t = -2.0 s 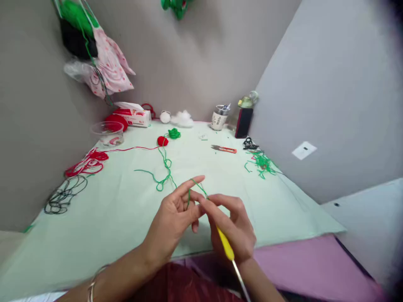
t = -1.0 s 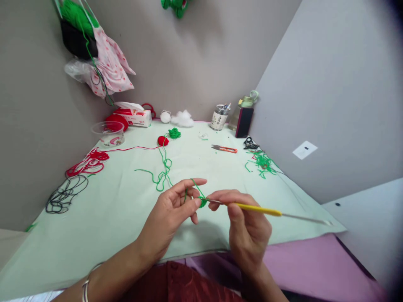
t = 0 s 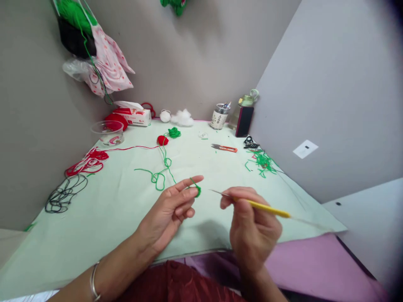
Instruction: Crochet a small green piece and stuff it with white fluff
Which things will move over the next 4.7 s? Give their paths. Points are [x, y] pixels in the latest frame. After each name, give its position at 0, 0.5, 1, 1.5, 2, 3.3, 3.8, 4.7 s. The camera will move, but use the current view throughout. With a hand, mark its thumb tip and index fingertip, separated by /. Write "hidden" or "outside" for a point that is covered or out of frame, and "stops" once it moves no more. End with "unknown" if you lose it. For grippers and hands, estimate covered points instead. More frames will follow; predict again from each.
yellow-handled crochet hook: [269, 209] [259, 206] [261, 212] [262, 213] [259, 213] [254, 233] [262, 204] [257, 223]
small green crochet piece: [198, 191] [199, 195] [201, 197] [201, 198] [206, 202] [206, 200] [201, 193] [202, 200]
left hand: [203, 188]/[204, 179] [203, 189]/[202, 189] [205, 192]/[203, 193] [205, 191]/[204, 193] [210, 199]/[207, 198] [210, 195]/[209, 186] [206, 192]/[209, 180] [205, 197]/[208, 181]
right hand: [235, 197]/[227, 194] [230, 197]/[220, 196] [230, 200]/[221, 198] [229, 203]/[221, 201] [227, 202]/[219, 202] [223, 208]/[214, 204] [228, 196]/[220, 193] [223, 210]/[212, 206]

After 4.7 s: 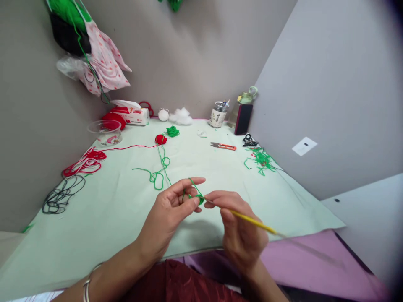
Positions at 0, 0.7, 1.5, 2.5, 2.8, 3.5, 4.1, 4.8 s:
yellow-handled crochet hook: [256, 222] [242, 225] [248, 198] [252, 194] [258, 198] [243, 228] [255, 211] [250, 193]
small green crochet piece: [200, 200] [204, 196] [208, 198] [206, 198] [205, 199] [204, 197] [203, 194] [208, 202]
left hand: [203, 196]/[206, 180] [211, 196]/[209, 179] [212, 195]/[211, 178] [208, 193]/[208, 180] [205, 194]/[207, 182] [207, 190]/[207, 179] [209, 190]/[209, 180] [208, 197]/[210, 184]
right hand: [221, 209]/[210, 205] [213, 203]/[204, 197] [226, 194]/[217, 193] [232, 190]/[221, 191] [234, 194]/[223, 195] [217, 206]/[206, 198] [222, 199]/[215, 193] [238, 191]/[224, 193]

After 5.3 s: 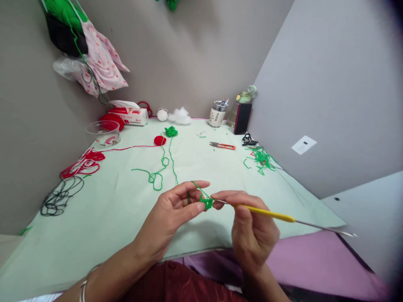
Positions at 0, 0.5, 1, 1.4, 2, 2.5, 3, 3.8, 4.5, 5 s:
yellow-handled crochet hook: [267, 213] [269, 208] [269, 213] [268, 214] [228, 251] [254, 203] [253, 193] [264, 205] [248, 203] [251, 196]
left hand: [209, 201]/[210, 185] [207, 200]/[209, 186] [207, 199]/[207, 196] [207, 198]/[207, 193] [210, 196]/[204, 178] [206, 193]/[208, 181] [206, 194]/[208, 181] [208, 194]/[209, 181] [208, 196]/[211, 182] [210, 201]/[211, 184]
right hand: [238, 205]/[226, 201] [242, 203]/[230, 203] [241, 206]/[228, 204] [237, 208]/[225, 205] [209, 213]/[199, 204] [227, 195]/[216, 193] [238, 192]/[224, 195] [238, 198]/[226, 197] [224, 195]/[215, 195] [233, 193]/[222, 195]

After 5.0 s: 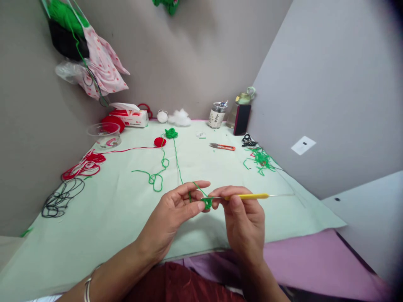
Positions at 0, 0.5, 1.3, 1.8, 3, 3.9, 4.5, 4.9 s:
yellow-handled crochet hook: [249, 196] [265, 216] [259, 226] [247, 227] [259, 227] [253, 201] [246, 247] [254, 207]
small green crochet piece: [207, 203] [205, 203] [201, 200] [201, 201] [200, 197] [202, 201] stops
left hand: [209, 201]/[210, 185] [207, 201]/[209, 185] [200, 199]/[206, 189] [202, 199]/[205, 189] [203, 194]/[203, 182] [200, 198]/[203, 184] [205, 202]/[205, 184] [205, 196]/[204, 178]
right hand: [232, 194]/[221, 195] [232, 208]/[221, 205] [221, 209]/[211, 207] [214, 208]/[205, 205] [225, 211]/[218, 206] [231, 199]/[220, 198] [214, 214]/[203, 208] [230, 201]/[221, 201]

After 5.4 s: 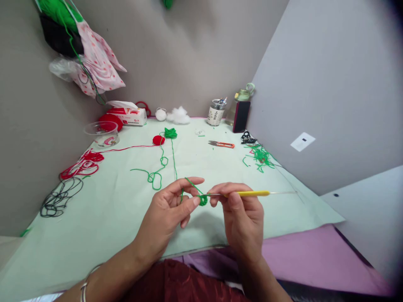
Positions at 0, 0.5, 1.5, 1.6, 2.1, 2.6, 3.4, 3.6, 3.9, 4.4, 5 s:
yellow-handled crochet hook: [251, 194] [259, 226] [245, 210] [232, 228] [245, 202] [256, 207] [244, 244] [251, 226] [224, 244] [253, 200] [248, 193]
left hand: [204, 195]/[204, 182] [200, 196]/[200, 183] [207, 196]/[206, 179] [208, 195]/[205, 177] [208, 199]/[207, 183] [204, 196]/[204, 182] [203, 193]/[196, 176] [203, 195]/[196, 177] [205, 194]/[203, 180] [201, 192]/[200, 176] [208, 203]/[212, 183]
right hand: [231, 192]/[219, 193] [222, 211]/[211, 208] [213, 200]/[206, 196] [209, 204]/[201, 198] [218, 195]/[210, 194] [228, 201]/[217, 198] [212, 214]/[204, 208] [216, 208]/[206, 203] [208, 210]/[197, 204] [229, 196]/[220, 196] [235, 190]/[225, 194]

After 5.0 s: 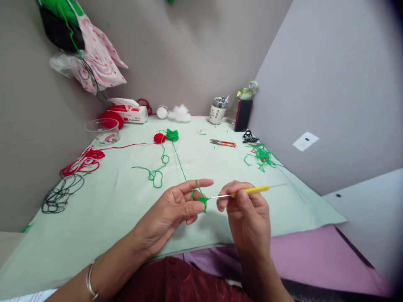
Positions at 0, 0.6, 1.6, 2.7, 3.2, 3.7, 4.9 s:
yellow-handled crochet hook: [251, 191] [240, 223] [244, 191] [254, 197] [254, 201] [245, 220] [247, 196]
small green crochet piece: [203, 203] [204, 196] [205, 193] [199, 197] [203, 197] [207, 203] [209, 205]
left hand: [210, 202]/[214, 181] [207, 187]/[208, 176] [208, 191]/[210, 179] [205, 190]/[202, 189] [209, 192]/[206, 177] [213, 194]/[205, 170] [216, 201]/[216, 182]
right hand: [238, 189]/[227, 193] [214, 199]/[206, 191] [222, 187]/[213, 185] [230, 190]/[219, 190] [227, 192]/[217, 191] [213, 203]/[202, 193] [226, 191]/[217, 192]

